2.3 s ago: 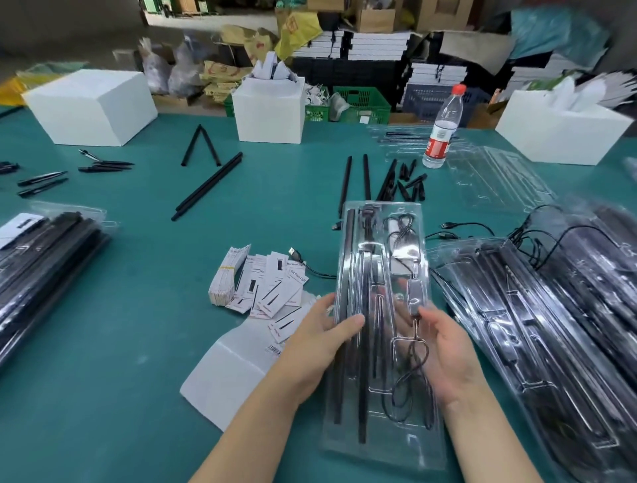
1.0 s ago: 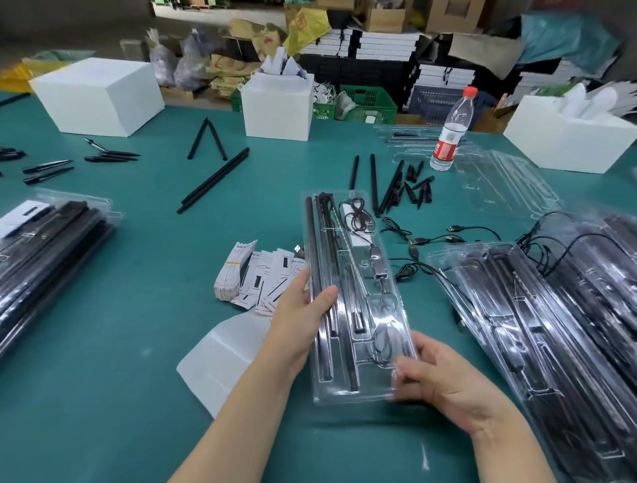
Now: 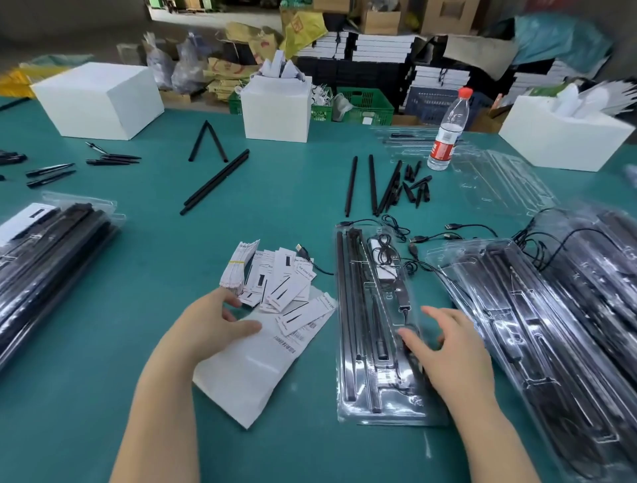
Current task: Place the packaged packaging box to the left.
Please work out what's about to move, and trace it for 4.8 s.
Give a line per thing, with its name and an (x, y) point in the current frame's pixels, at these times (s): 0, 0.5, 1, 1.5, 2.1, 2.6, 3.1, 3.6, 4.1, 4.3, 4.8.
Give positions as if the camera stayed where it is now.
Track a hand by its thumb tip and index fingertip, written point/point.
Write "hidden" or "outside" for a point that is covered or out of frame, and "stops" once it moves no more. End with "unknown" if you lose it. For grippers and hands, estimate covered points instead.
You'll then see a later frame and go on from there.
white barcode label backing sheet: (259, 361) (228, 379) (244, 373) (241, 371) (239, 374) (238, 377) (240, 374) (239, 369) (235, 375) (239, 377) (248, 379)
left hand: (259, 324)/(240, 309) (231, 343)/(226, 324) (271, 317)/(289, 304) (265, 311)/(286, 300) (268, 312)/(286, 300) (268, 312)/(285, 301) (263, 313)/(286, 290) (272, 299)/(288, 291) (272, 308)/(286, 299) (267, 307)/(281, 296) (290, 313)/(295, 308)
right hand: (401, 329)/(421, 307) (252, 376)/(264, 353) (261, 383)/(276, 350) (266, 383)/(273, 367) (274, 377)/(276, 379) (274, 376)/(276, 378) (267, 370)/(274, 365) (282, 326)/(307, 288) (284, 335)/(302, 304) (282, 347)/(300, 309) (294, 318)/(298, 301)

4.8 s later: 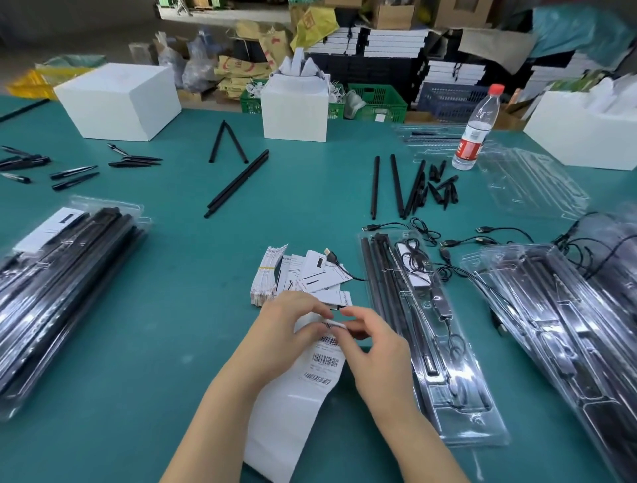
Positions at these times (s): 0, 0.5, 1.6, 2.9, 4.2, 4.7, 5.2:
small white barcode label: (327, 338) (329, 335) (329, 322) (316, 292) (465, 383) (462, 385) (457, 383)
left hand: (326, 323)/(333, 319) (329, 318)/(337, 315) (329, 320)/(334, 320) (303, 285)/(301, 284) (459, 375)/(445, 364) (456, 375)/(444, 364) (466, 392)/(437, 335)
right hand: (332, 329)/(338, 312) (335, 326)/(332, 326) (341, 326)/(332, 321) (369, 311)/(360, 297) (475, 370)/(470, 363) (458, 389)/(461, 358) (470, 392)/(462, 350)

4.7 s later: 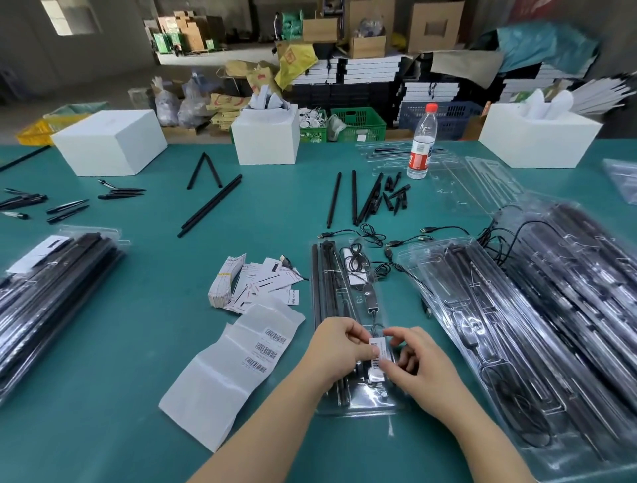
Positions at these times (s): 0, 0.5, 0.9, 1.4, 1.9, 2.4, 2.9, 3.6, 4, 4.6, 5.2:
clear plastic package with black rods: (353, 317) (353, 317) (353, 317) (353, 317) (353, 317) (352, 315) (358, 310) outside outside outside outside
small white barcode label: (378, 358) (378, 358) (377, 358) (377, 358) (377, 358) (380, 353) (388, 349) hidden hidden hidden hidden
left hand: (378, 351)/(369, 343) (387, 365)/(368, 320) (385, 332)/(365, 322) (389, 354)/(365, 321) (313, 302)/(301, 299) (333, 294)/(322, 305) (352, 307)/(357, 282) (21, 294)/(43, 234) (52, 317)/(34, 276) (41, 321)/(31, 274) (39, 314)/(24, 272)
right hand: (379, 363)/(379, 336) (392, 365)/(382, 330) (405, 360)/(387, 330) (405, 357)/(385, 337) (382, 357)/(378, 347) (389, 355)/(382, 346) (398, 345)/(394, 334) (399, 349)/(391, 341) stops

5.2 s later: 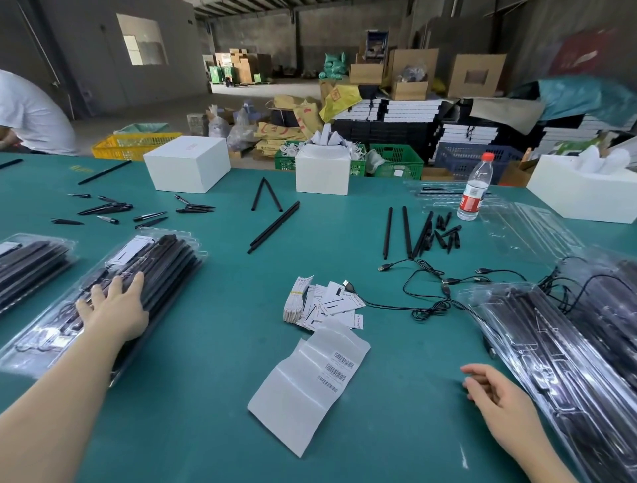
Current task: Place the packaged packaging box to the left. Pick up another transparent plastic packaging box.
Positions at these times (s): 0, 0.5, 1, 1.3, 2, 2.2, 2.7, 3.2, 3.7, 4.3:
clear plastic package with black rods: (567, 376) (567, 376) (567, 376) (567, 376) (567, 376) (567, 376) (567, 376) (567, 376) (567, 376) (561, 391)
left hand: (143, 309)/(136, 271) (124, 318)/(132, 272) (125, 315)/(130, 272) (130, 317)/(131, 271) (151, 310)/(146, 270) (139, 311)/(142, 269) (220, 306)/(210, 283) (293, 303)/(281, 279) (375, 364)/(374, 337) (376, 363)/(372, 338)
right hand: (466, 386)/(460, 376) (467, 387)/(461, 377) (467, 388)/(460, 377) (467, 387)/(460, 377) (467, 387)/(460, 377) (467, 387)/(461, 378) (466, 388)/(460, 379) (465, 385)/(458, 377) (490, 367)/(488, 355) (489, 382)/(490, 334)

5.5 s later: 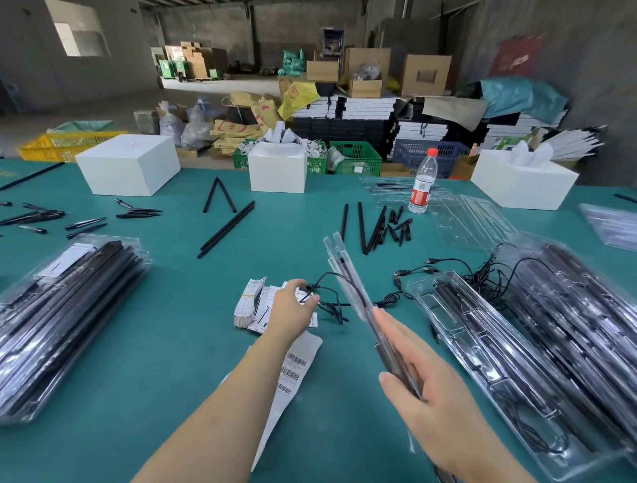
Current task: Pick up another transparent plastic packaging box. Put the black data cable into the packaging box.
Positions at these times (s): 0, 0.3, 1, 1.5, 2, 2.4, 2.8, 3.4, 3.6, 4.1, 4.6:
clear plastic package with black rods: (388, 349) (408, 354) (414, 378) stops
black USB data cable: (324, 302) (315, 303) (288, 310) (279, 330) (287, 307) (306, 317) (315, 329) (319, 307) (324, 303) (338, 305) (342, 310)
left hand: (316, 294)/(311, 286) (290, 280)/(302, 282) (283, 313)/(301, 287) (283, 325)/(257, 292) (266, 306)/(273, 308) (273, 327)/(287, 319) (284, 333)/(303, 282) (299, 298)/(309, 290) (300, 291)/(305, 281) (317, 316)/(337, 299) (321, 327)/(335, 318)
right hand: (382, 375)/(370, 312) (395, 363)/(381, 306) (338, 357)/(354, 317) (303, 309)/(299, 312) (324, 305)/(315, 307) (306, 322)/(317, 282) (289, 327)/(297, 314) (322, 304)/(310, 304) (325, 304)/(317, 302) (334, 305)/(329, 303) (338, 314)/(333, 312)

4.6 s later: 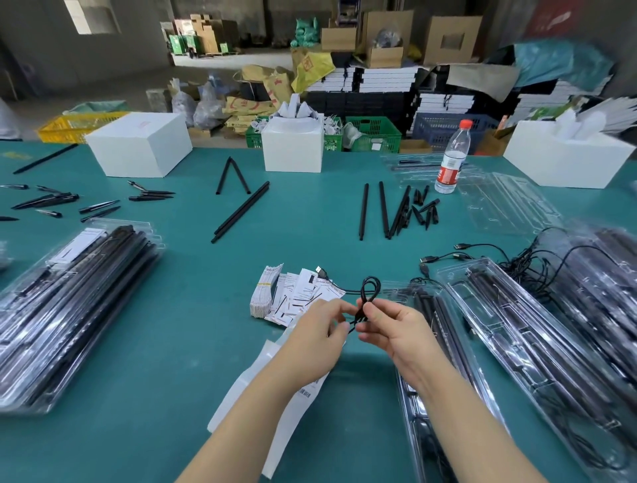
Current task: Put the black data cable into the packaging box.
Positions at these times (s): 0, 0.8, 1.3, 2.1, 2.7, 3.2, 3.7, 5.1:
black USB data cable: (365, 302) (369, 309) (373, 291) (327, 273) (340, 303) (341, 295) (347, 296) (375, 321)
left hand: (344, 322)/(360, 312) (362, 305)/(367, 297) (368, 297)/(386, 302) (325, 263)/(344, 257) (323, 308)/(337, 316) (344, 299)/(336, 308) (351, 296)/(363, 310) (357, 319)/(359, 314)
right hand: (363, 308)/(357, 305) (369, 317)/(361, 316) (365, 300)/(361, 303) (340, 303)/(335, 304) (340, 321)/(333, 324) (354, 313)/(347, 311) (352, 309)/(344, 281) (386, 324)/(380, 322)

